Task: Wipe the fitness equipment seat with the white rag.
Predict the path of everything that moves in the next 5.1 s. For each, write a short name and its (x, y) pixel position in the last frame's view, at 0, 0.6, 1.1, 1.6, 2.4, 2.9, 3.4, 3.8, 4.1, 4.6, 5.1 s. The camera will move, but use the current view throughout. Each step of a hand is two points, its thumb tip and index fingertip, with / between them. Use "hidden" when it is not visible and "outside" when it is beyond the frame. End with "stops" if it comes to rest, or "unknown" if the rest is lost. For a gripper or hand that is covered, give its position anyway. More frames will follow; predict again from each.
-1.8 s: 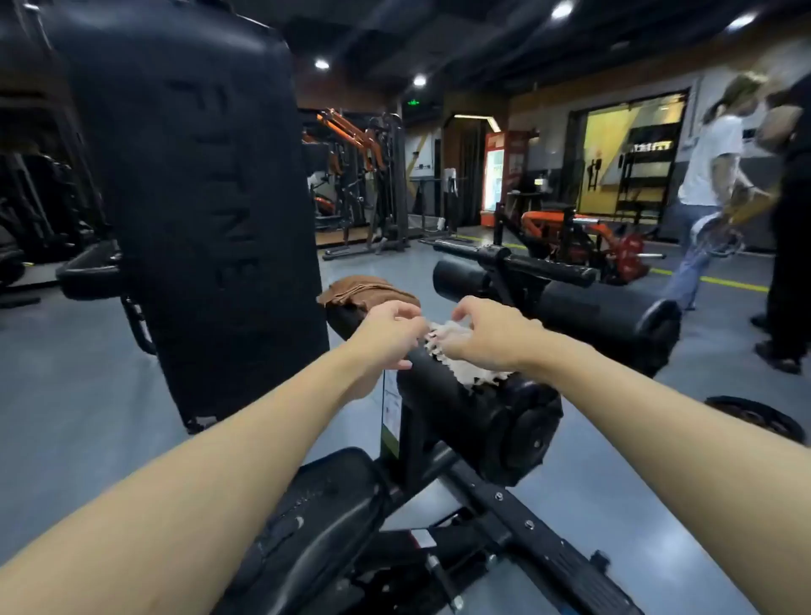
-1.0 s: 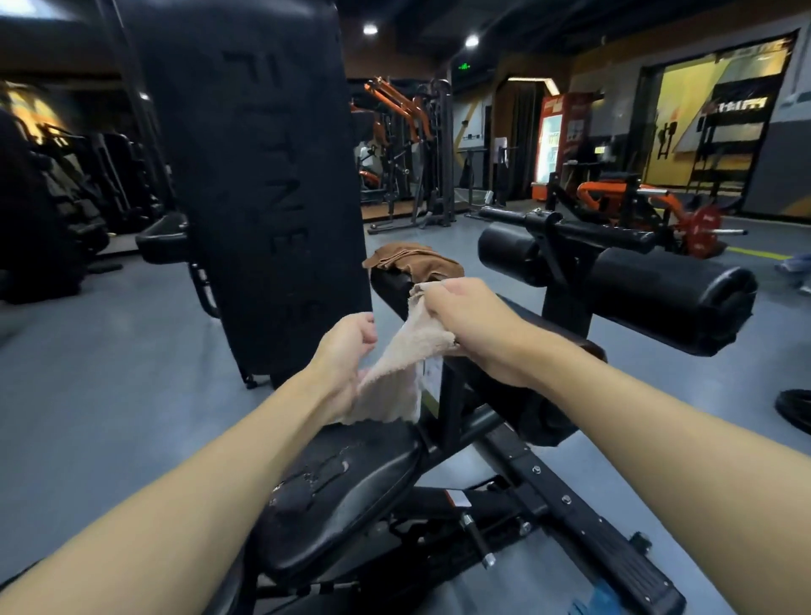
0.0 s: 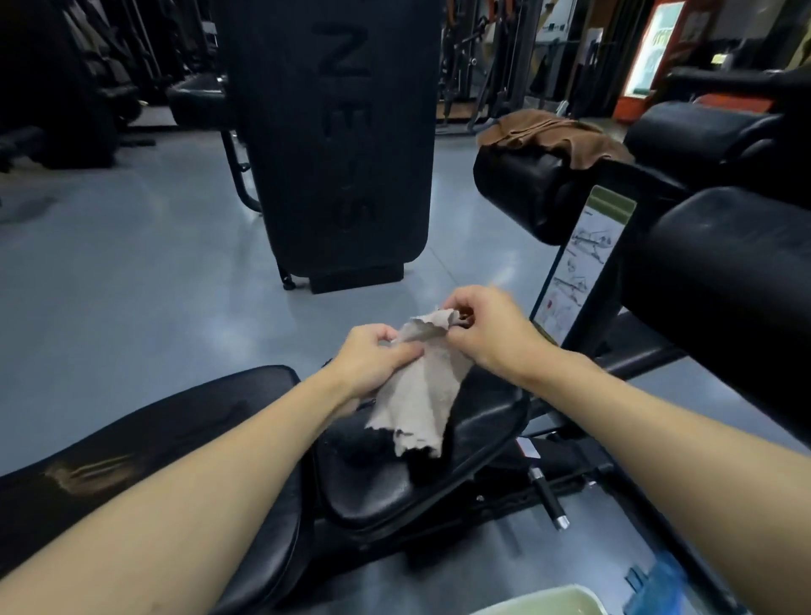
white rag: (422, 383) (400, 426) (473, 393) (456, 354) (472, 393) (440, 348) (453, 411) (431, 370) (421, 357) (439, 432) (402, 360)
left hand: (418, 355)/(407, 355) (382, 464)/(378, 388) (439, 450)/(430, 375) (439, 449)/(430, 373) (418, 445)/(409, 370) (406, 450)/(399, 379) (405, 453)/(397, 381) (390, 462)/(390, 388) (391, 460)/(389, 389) (389, 459)/(387, 387) (373, 462)/(375, 390)
right hand: (449, 330)/(441, 329) (402, 428)/(394, 400) (476, 404)/(475, 369) (454, 352)/(457, 331) (464, 392)/(473, 357) (437, 347)/(447, 337) (447, 422)/(454, 390) (423, 371)/(432, 344) (415, 361)/(423, 341) (433, 441)/(440, 403) (395, 360)/(406, 342)

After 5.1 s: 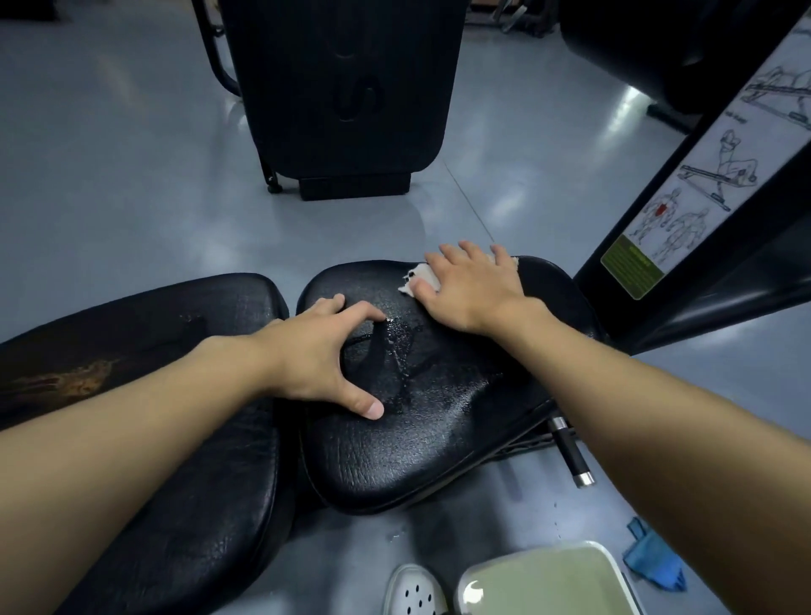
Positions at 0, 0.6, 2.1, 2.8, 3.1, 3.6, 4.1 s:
white rag: (423, 279) (438, 366) (404, 404) (352, 281) (355, 353) (352, 373) (324, 290)
left hand: (384, 419)/(387, 317) (387, 419)/(385, 316) (349, 425)/(338, 323) (324, 446)/(317, 322) (327, 448)/(316, 323) (308, 459)/(295, 334) (310, 459)/(299, 333)
right hand: (415, 277)/(428, 255) (433, 385)/(436, 337) (395, 428)/(403, 364) (345, 285)/(359, 255) (351, 360)/(362, 310) (343, 386)/(358, 332) (317, 294)/(331, 259)

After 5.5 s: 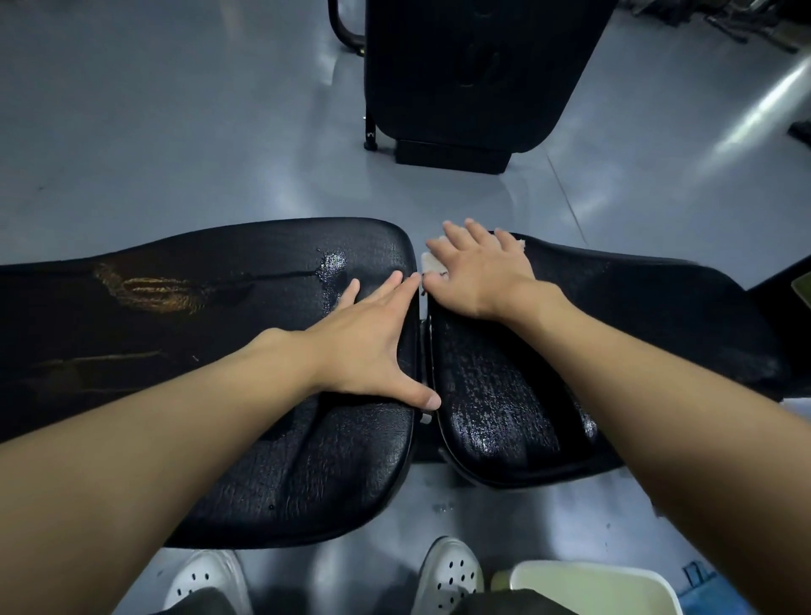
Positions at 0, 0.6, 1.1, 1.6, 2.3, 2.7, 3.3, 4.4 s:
white rag: (435, 262) (453, 419) (450, 363) (443, 261) (508, 196) (484, 295) (442, 255) (554, 270)
left hand: (440, 404)/(423, 275) (404, 335)/(429, 286) (405, 341)/(425, 287) (464, 364)/(432, 289) (472, 379)/(438, 289) (472, 377)/(436, 285) (473, 380)/(428, 303) (492, 398)/(448, 285)
right hand: (430, 271)/(429, 239) (450, 457)/(442, 400) (459, 363)/(450, 318) (435, 257)/(437, 232) (529, 187)/(519, 189) (495, 256)/(491, 249) (440, 249)/(439, 226) (558, 265)/(565, 240)

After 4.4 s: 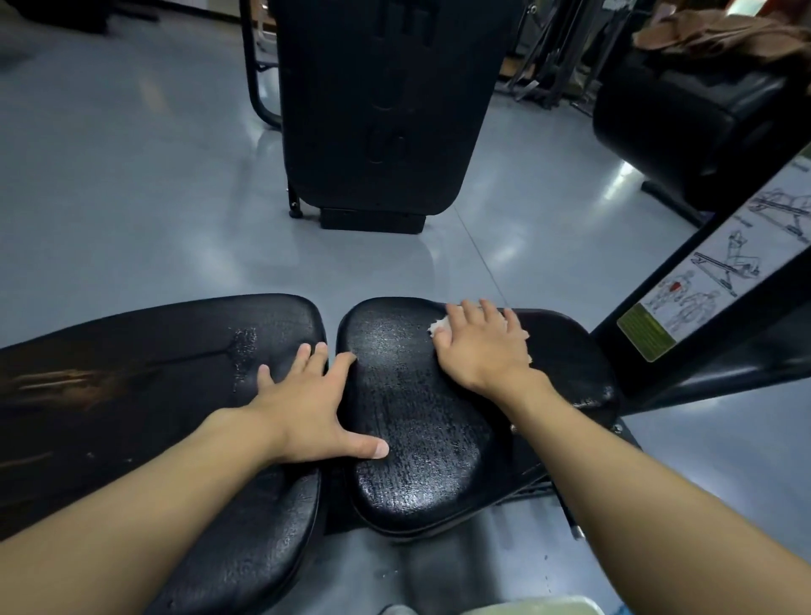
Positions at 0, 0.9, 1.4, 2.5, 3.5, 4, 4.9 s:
white rag: (444, 328) (519, 337) (416, 357) (519, 355) (534, 362) (430, 409) (510, 400)
left hand: (390, 453)/(351, 351) (386, 450)/(335, 367) (377, 470)/(335, 368) (375, 497)/(351, 367) (368, 509)/(346, 368) (356, 507)/(346, 367) (357, 494)/(353, 376)
right hand: (444, 325)/(451, 301) (522, 335)/(525, 305) (413, 356)/(421, 320) (518, 359)/(534, 324) (542, 363)/(546, 324) (425, 419)/(437, 372) (510, 410)/(518, 361)

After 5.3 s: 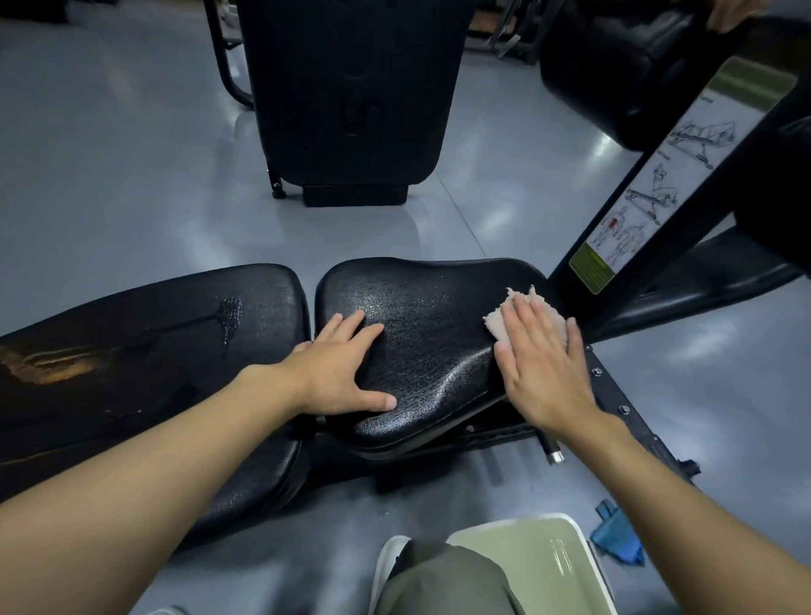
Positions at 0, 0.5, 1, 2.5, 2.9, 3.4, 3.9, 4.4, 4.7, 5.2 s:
white rag: (513, 320) (511, 276) (457, 259) (547, 339) (520, 365) (443, 407) (401, 426) (451, 403) (518, 363) (547, 311)
left hand: (396, 404)/(381, 320) (396, 385)/(390, 304) (389, 374)/(389, 302) (438, 407)/(442, 326) (406, 421)/(416, 344) (349, 386)/(386, 355) (342, 377)/(379, 360) (416, 367)/(435, 321) (460, 353)/(468, 306) (489, 353)/(499, 287)
right hand: (505, 337)/(509, 299) (507, 292)/(508, 266) (443, 258)/(460, 263) (543, 336)/(575, 328) (502, 360)/(546, 365) (426, 403)/(477, 420) (378, 417)/(433, 438) (429, 397)/(480, 409) (504, 356)/(546, 369) (537, 306)/(569, 294)

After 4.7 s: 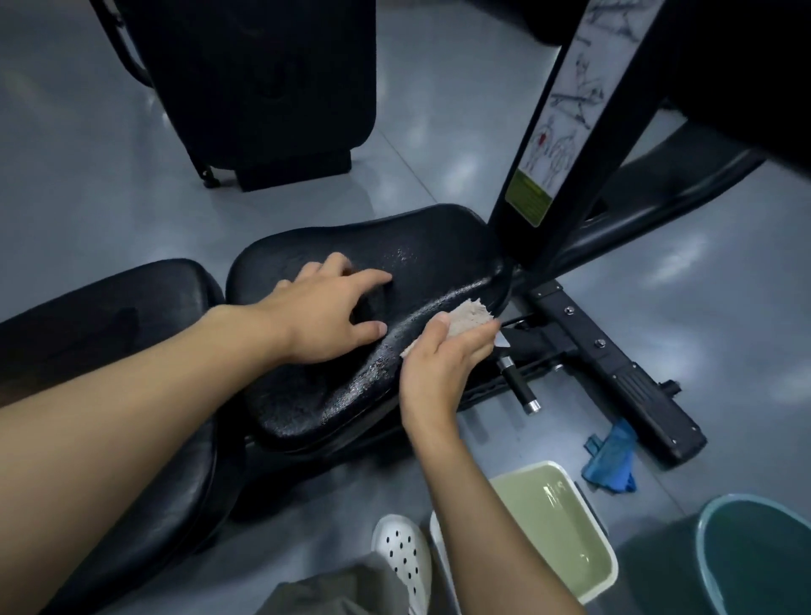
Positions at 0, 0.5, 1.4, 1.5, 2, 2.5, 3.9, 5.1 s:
white rag: (463, 321) (486, 257) (466, 240) (467, 237) (452, 224) (434, 211) (382, 221) hidden
left hand: (389, 323)/(393, 267) (424, 316)/(428, 240) (405, 277)/(410, 222) (396, 271)/(396, 217) (393, 259)/(376, 210) (349, 260)/(342, 216) (291, 286)/(278, 228) (240, 307)/(189, 247)
right hand: (444, 317)/(496, 322) (473, 254)/(509, 234) (479, 228)/(477, 206) (478, 232)/(479, 211) (456, 218)/(464, 217) (437, 203)/(440, 215) (358, 212)/(385, 233) (197, 254)/(233, 276)

